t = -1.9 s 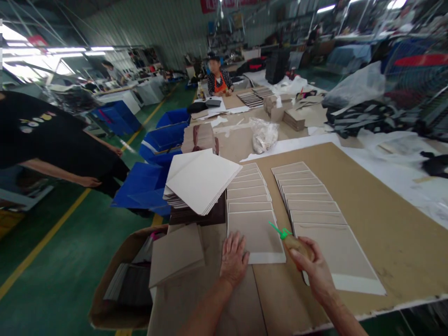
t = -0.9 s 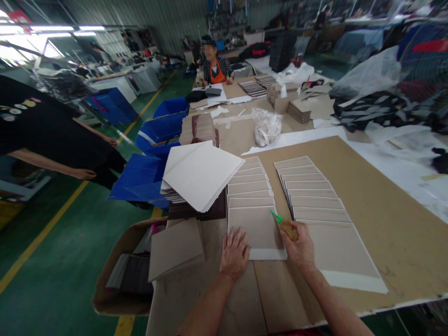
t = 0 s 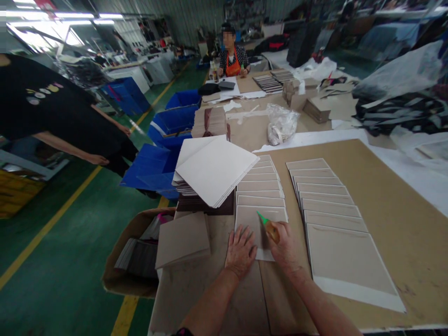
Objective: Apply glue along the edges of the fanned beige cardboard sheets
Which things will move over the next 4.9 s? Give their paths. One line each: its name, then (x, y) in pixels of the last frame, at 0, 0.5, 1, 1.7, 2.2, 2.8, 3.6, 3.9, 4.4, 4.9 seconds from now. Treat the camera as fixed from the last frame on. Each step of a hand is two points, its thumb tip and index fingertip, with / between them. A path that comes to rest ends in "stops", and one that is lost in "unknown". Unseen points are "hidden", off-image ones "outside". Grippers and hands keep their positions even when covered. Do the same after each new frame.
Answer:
amber glue bottle with green nozzle: (271, 231) (255, 227) (286, 233) (290, 218) (255, 214) (290, 213) (274, 206) (262, 206) (252, 206) (255, 203)
right hand: (270, 232)/(270, 224) (253, 228)/(253, 221) (282, 234)/(285, 228) (285, 219)/(290, 215) (253, 216)/(255, 210) (284, 214)/(293, 211) (270, 207)/(274, 202) (259, 207)/(261, 203) (250, 209)/(250, 204) unknown

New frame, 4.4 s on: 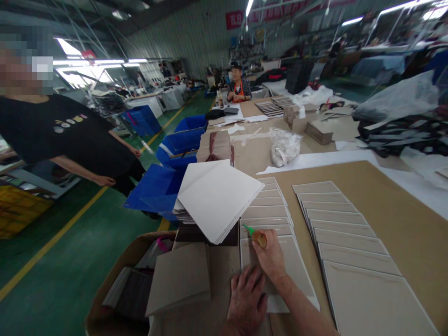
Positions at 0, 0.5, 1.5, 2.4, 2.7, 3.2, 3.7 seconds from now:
amber glue bottle with green nozzle: (259, 238) (262, 234) (268, 225) (294, 215) (294, 212) (268, 212) (267, 210)

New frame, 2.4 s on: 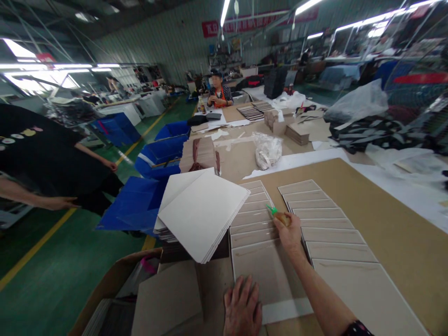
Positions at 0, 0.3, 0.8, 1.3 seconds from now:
amber glue bottle with green nozzle: (282, 217) (281, 215) (257, 218) (256, 216)
right hand: (278, 218)/(284, 214) (277, 215)/(282, 211) (254, 220)/(256, 214) (252, 217)/(256, 212)

